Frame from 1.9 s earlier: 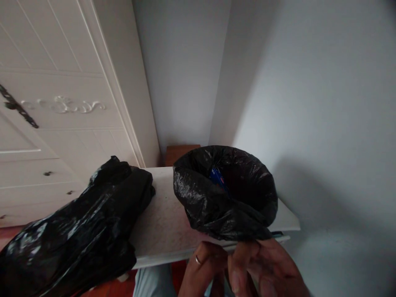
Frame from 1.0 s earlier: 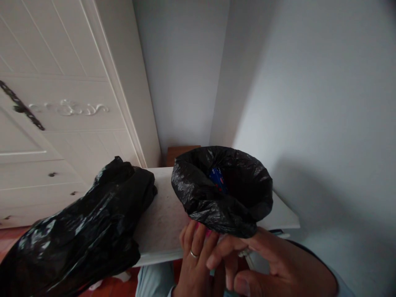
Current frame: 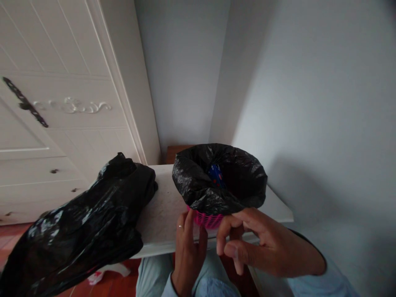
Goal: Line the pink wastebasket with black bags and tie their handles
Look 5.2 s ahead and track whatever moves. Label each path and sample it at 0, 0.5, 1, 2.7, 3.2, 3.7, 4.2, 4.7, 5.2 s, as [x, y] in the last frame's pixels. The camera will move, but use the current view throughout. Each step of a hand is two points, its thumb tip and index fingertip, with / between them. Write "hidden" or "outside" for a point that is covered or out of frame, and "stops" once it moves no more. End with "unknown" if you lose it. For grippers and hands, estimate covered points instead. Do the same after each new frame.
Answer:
black plastic bin liner: [218, 180] [215, 174] [201, 174] [208, 167] [207, 166] [208, 165] [207, 165] [207, 157] [210, 163]
left hand: [198, 226]/[196, 209] [200, 219]/[200, 208] [202, 217]/[198, 217] [159, 190]/[161, 192] [163, 157]/[163, 159] [172, 134]/[169, 132] [178, 129]/[174, 136] [165, 130]/[161, 121] [155, 149]/[152, 142]
right hand: [223, 252]/[220, 249] [228, 214]/[223, 214] [230, 169]/[235, 171] [235, 148]/[239, 157] unknown

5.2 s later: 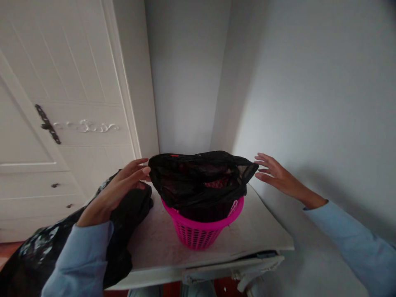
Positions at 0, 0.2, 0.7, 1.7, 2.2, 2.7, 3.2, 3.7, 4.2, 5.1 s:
black plastic bin liner: [202, 183] [202, 182] [205, 179] [202, 178] [201, 178] [203, 179] [198, 182] [194, 186] [200, 180] [201, 193]
left hand: [152, 170]/[151, 162] [158, 183]/[151, 170] [161, 173]/[156, 174] [139, 172]/[130, 169] [155, 173]/[159, 171] [162, 158]/[161, 153] [130, 162]/[137, 158] [120, 212]/[149, 183] [144, 157]/[153, 152] [167, 151]/[162, 170]
right hand: [255, 173]/[256, 155] [254, 172]/[250, 170] [249, 163]/[252, 165] [237, 163]/[238, 153] [246, 168]/[242, 155] [243, 160]/[244, 154] [259, 158]/[251, 153] [268, 176]/[239, 160] [255, 153]/[247, 153] [238, 148]/[235, 155]

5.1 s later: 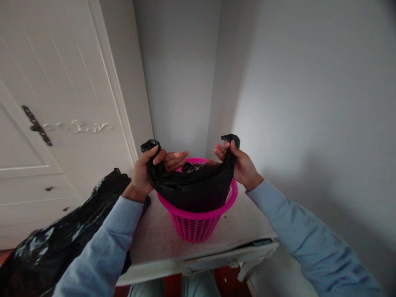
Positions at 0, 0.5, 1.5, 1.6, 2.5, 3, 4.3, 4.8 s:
left hand: [160, 145]/[156, 165] [172, 147]/[179, 159] [215, 190]/[210, 179] [216, 175]/[205, 179] [198, 151]/[202, 162] [206, 171]/[203, 161] [163, 186]/[173, 188] [165, 179]/[167, 184]
right hand: [229, 140]/[227, 147] [235, 135]/[214, 146] [195, 166]/[194, 161] [194, 167]/[190, 161] [202, 173]/[202, 173] [202, 178]/[198, 158] [224, 155]/[229, 151] [232, 155]/[237, 152]

